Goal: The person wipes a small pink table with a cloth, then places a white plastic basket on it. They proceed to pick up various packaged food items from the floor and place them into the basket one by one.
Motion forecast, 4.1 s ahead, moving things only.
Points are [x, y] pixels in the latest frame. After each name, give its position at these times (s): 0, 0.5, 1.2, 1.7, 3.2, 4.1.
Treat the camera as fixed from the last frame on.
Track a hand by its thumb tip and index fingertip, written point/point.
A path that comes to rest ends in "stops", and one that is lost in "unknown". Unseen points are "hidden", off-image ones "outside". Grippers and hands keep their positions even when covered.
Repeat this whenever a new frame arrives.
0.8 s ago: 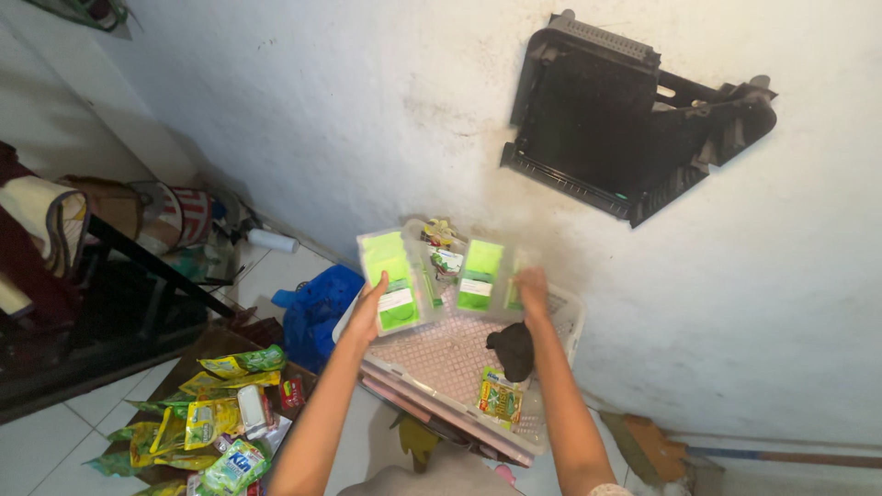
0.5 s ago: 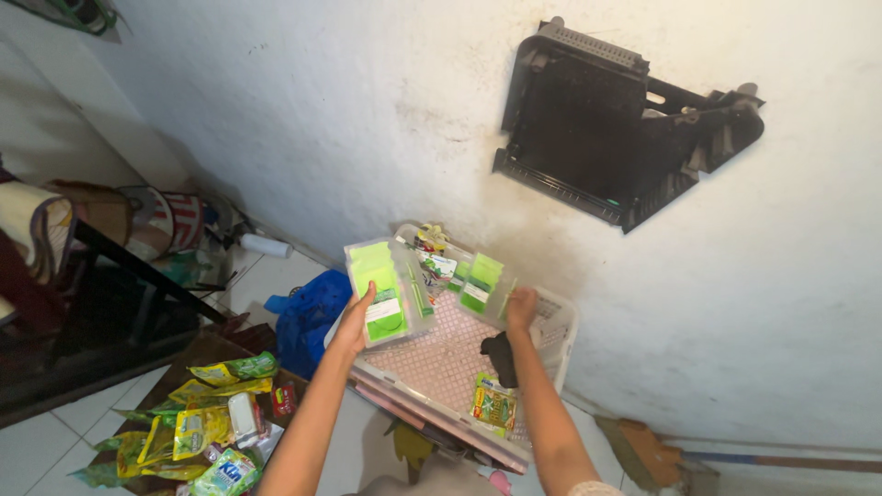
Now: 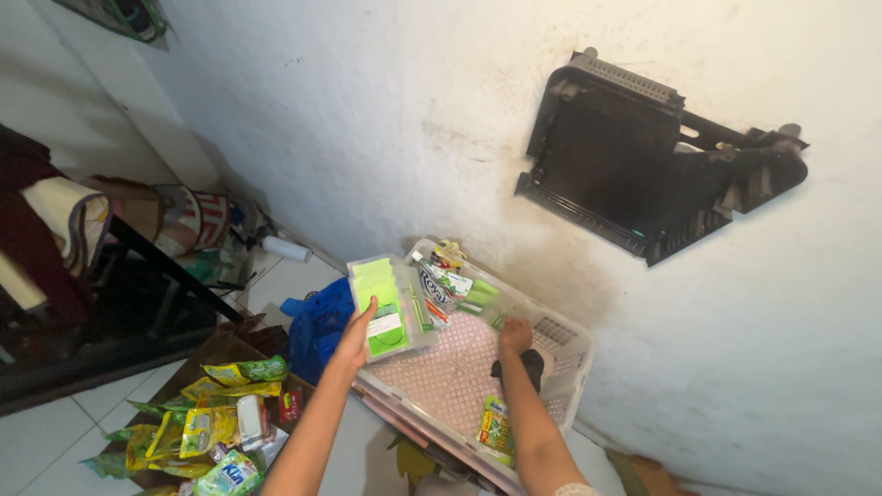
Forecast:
stack of clear packets with green labels: [387, 307] [399, 309] [405, 309] [432, 324] [434, 329] [372, 313]
left hand: [374, 300]/[384, 295] [385, 300]/[396, 296] [392, 303]/[402, 297] [424, 317]/[433, 311] [430, 321]/[437, 310] [374, 314]/[381, 311]
right hand: [506, 310]/[515, 320] [514, 315]/[519, 324] [508, 327]/[522, 323] [482, 314]/[497, 306] [462, 311]/[470, 291] [488, 314]/[495, 307]

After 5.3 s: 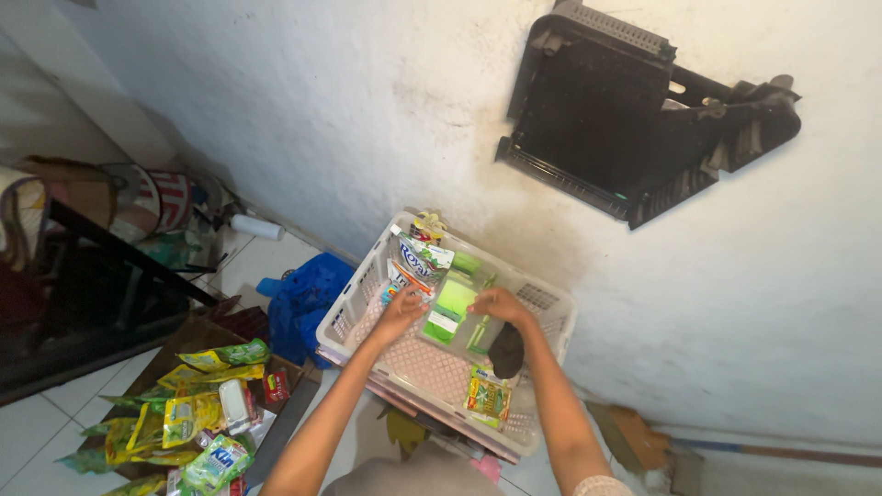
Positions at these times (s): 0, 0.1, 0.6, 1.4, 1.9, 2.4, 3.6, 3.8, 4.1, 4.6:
stack of clear packets with green labels: [458, 316] [460, 305] [453, 306] [464, 282] stops
yellow and green refill pouch: [225, 357] [225, 357] [225, 357] [225, 357] [225, 357] [225, 357] [225, 357] [220, 348] [219, 345] [172, 363]
left hand: [428, 306]/[420, 283] [428, 311]/[427, 294] [410, 312]/[414, 302] [407, 311]/[410, 303] [345, 321]/[348, 310] [164, 437]/[163, 424] [173, 436]/[171, 427] [172, 446]/[170, 438] [169, 456]/[168, 447] [182, 385]/[137, 374]
right hand: [467, 310]/[472, 309] [463, 306]/[472, 304] [468, 297]/[478, 304] [480, 286]/[503, 289] [449, 272]/[470, 260] [248, 337]/[246, 308] [231, 358]/[235, 323] [236, 347]/[241, 327] [229, 335]/[241, 330] [203, 339]/[208, 331]

